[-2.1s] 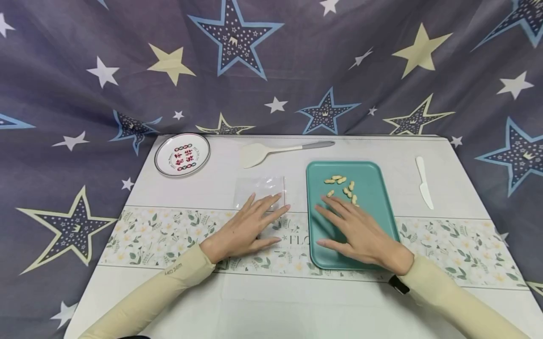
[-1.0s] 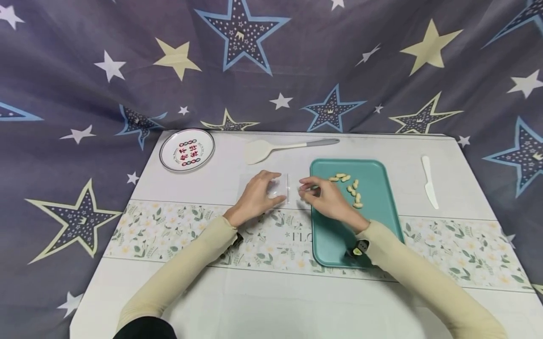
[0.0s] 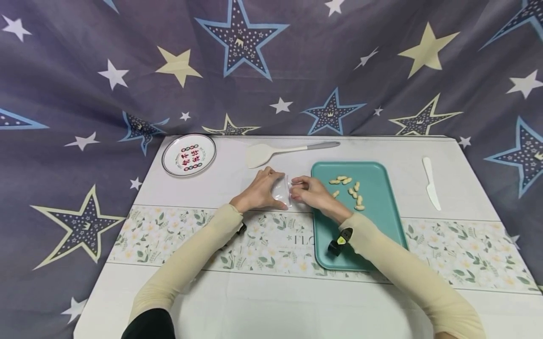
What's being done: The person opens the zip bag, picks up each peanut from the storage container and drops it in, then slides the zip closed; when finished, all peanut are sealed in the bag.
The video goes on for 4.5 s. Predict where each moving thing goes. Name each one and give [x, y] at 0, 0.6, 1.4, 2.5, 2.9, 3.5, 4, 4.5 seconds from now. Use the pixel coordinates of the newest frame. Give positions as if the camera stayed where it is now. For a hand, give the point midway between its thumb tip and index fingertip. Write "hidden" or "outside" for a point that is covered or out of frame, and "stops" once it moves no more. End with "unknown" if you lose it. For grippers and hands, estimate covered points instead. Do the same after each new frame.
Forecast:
clear zip bag: [271, 190] [272, 191] [275, 190] [276, 194] [277, 194] [278, 197] stops
left hand: [280, 190] [281, 189] [276, 180] [277, 183] [277, 185] [279, 185] [279, 187] [280, 190]

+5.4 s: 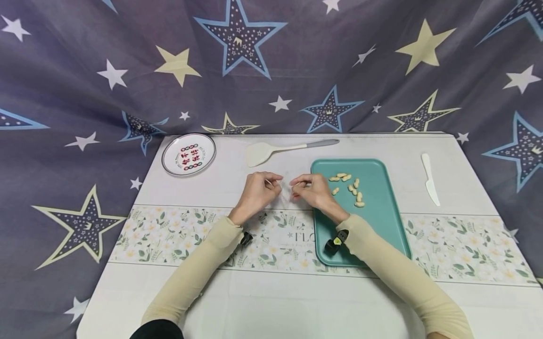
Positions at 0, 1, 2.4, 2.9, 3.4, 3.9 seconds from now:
left hand: [274, 181] [290, 184] stops
right hand: [287, 186] [289, 182] [286, 180] [289, 175] [307, 174] [332, 180]

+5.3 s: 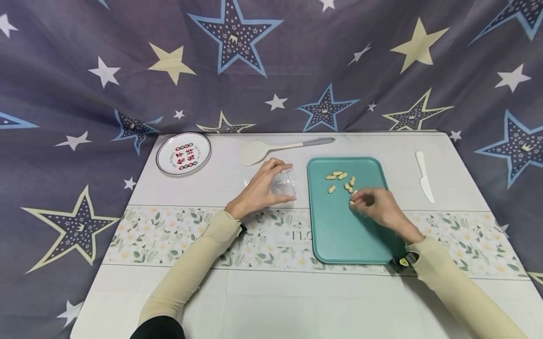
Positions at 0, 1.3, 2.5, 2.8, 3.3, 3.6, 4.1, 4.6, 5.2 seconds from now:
peanut in shell: [352, 202] [305, 185] hidden hidden hidden hidden hidden hidden hidden
right hand: [346, 203] [300, 186] [300, 186] [314, 187] [337, 194] [346, 196] [351, 192] stops

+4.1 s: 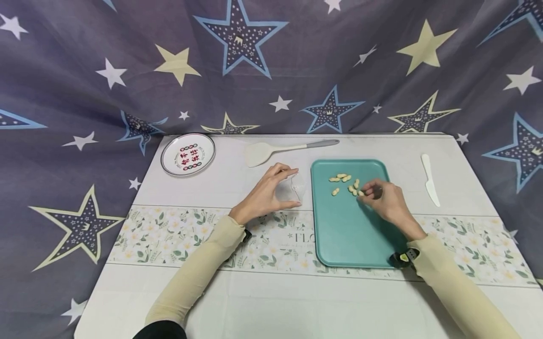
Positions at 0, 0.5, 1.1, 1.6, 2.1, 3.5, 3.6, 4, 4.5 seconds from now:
peanut in shell: [361, 194] [361, 194] [357, 193] [338, 191] [315, 187] [303, 189] hidden hidden hidden
right hand: [355, 194] [356, 194] [352, 193] [333, 192] [310, 189] [303, 186] [306, 185] [321, 185] [337, 185]

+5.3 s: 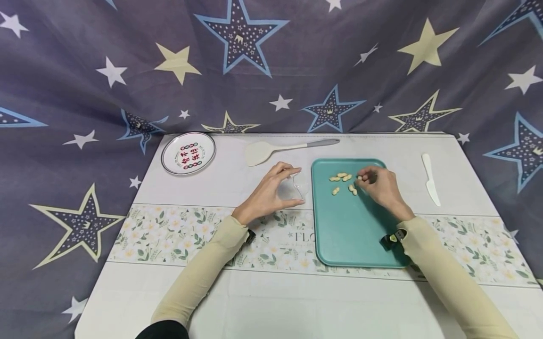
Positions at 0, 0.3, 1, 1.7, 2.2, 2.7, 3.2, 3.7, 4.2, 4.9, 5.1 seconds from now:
peanut in shell: [357, 182] [358, 179] [356, 178] [348, 179] [336, 182] [316, 187] [306, 191] [304, 191] hidden hidden hidden
right hand: [352, 178] [352, 179] [351, 179] [342, 179] [329, 181] [309, 187] [299, 191] [303, 191] [314, 192] [334, 193] [340, 191]

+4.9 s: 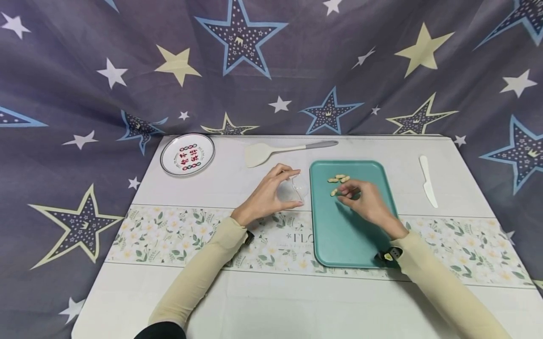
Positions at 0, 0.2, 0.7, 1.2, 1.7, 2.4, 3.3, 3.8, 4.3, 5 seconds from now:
peanut in shell: hidden hidden [349, 189] [348, 189] [348, 189] [344, 187] [319, 187] [305, 188] [302, 189] hidden
right hand: [333, 194] [338, 192] [344, 189] [342, 189] [342, 189] [338, 187] [311, 187] [298, 188] [294, 190] [305, 187]

